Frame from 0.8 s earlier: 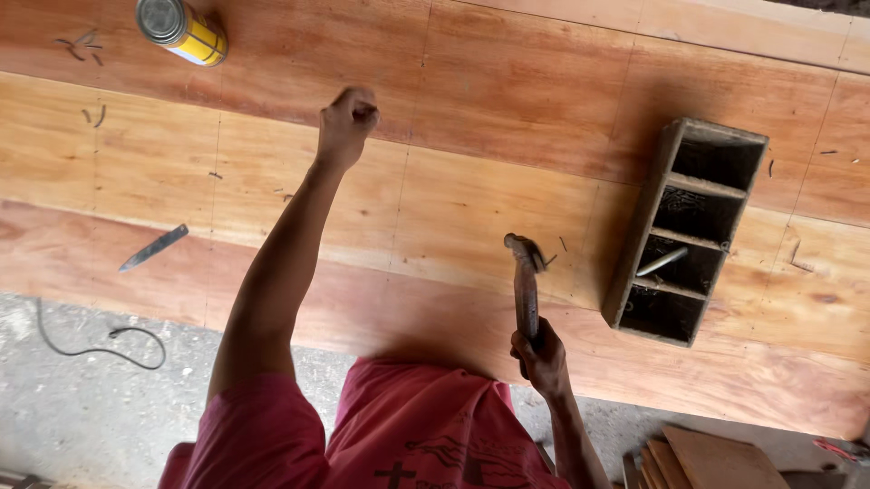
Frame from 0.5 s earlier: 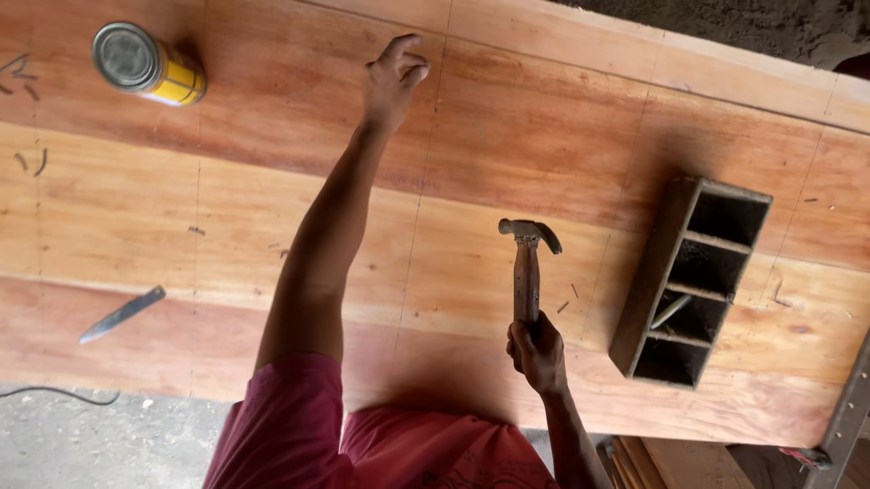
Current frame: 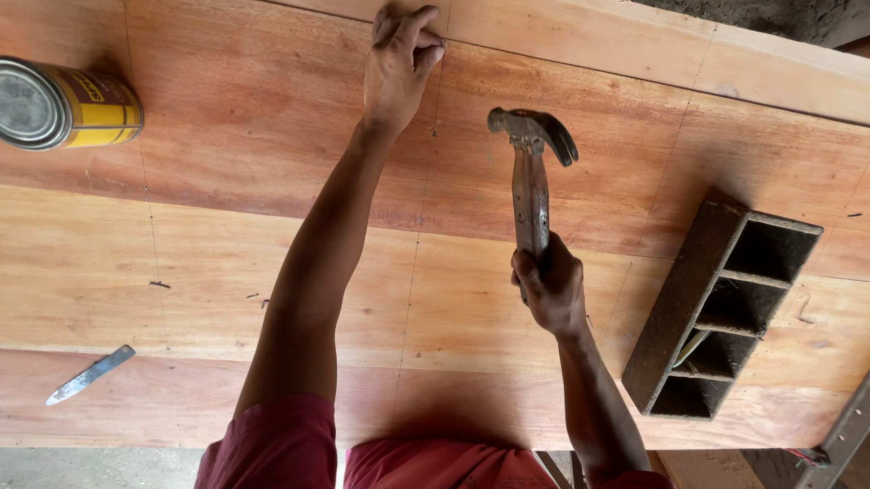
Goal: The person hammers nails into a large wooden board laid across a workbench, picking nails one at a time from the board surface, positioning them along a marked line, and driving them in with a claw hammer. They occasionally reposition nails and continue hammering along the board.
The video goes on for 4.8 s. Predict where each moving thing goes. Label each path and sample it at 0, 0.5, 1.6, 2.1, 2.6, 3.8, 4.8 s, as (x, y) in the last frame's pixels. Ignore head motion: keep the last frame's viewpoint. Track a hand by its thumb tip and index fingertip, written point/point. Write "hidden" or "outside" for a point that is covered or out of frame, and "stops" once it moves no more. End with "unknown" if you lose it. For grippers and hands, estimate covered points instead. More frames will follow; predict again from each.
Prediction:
claw hammer with wooden handle: (530, 190) (518, 127) (490, 111) (505, 103) (547, 108) (614, 60) (514, 255)
flat pointed steel blade: (91, 375) (91, 375) (91, 375) (91, 375) (91, 375) (91, 375) (259, 316)
left hand: (441, 45)/(434, 9) (442, 47)/(436, 16) (400, 43)/(385, 10) (398, 44)/(386, 21) (401, 46)/(395, 13) (485, 25)/(483, 3) (255, 292)/(259, 284)
right hand: (518, 251)/(521, 254) (513, 194)/(519, 193) (498, 160)/(514, 159) (492, 165)/(516, 163) (525, 185)/(529, 183) outside (377, 273)/(379, 233)

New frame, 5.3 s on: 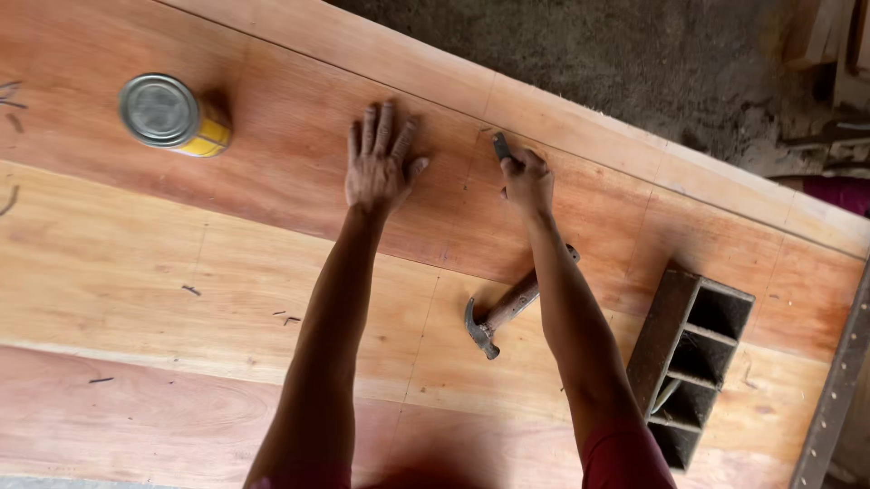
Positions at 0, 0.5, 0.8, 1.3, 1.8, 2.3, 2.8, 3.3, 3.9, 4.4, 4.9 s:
claw hammer with wooden handle: (514, 300) (514, 300) (514, 300) (514, 300) (514, 300) (514, 300) (514, 300) (514, 300) (530, 205) (524, 148) (524, 154)
flat pointed steel blade: (506, 156) (500, 159) (506, 157) (514, 146) (513, 152) (522, 167) (504, 164) (406, 338) stops
small metal nail: (484, 130) (484, 136) (483, 136) (485, 133) (485, 134) (484, 136) (479, 137) (474, 136) (467, 135) stops
left hand: (425, 157)/(412, 114) (423, 162)/(412, 120) (424, 162)/(412, 121) (422, 161)/(410, 118) (424, 163)/(411, 119) (422, 164)/(410, 120) (414, 164)/(396, 119) (410, 161)/(390, 119) (418, 157)/(399, 115) (392, 156)/(369, 116) (395, 156)/(371, 117)
right hand: (504, 157)/(506, 166) (500, 159)/(500, 171) (505, 158)/(505, 167) (510, 146)/(514, 151) (503, 144)/(511, 153) (498, 148)/(508, 153) (493, 145)/(499, 149) (515, 321)/(496, 296) (538, 251)/(544, 222) (528, 196)/(542, 147) (537, 192)/(555, 153)

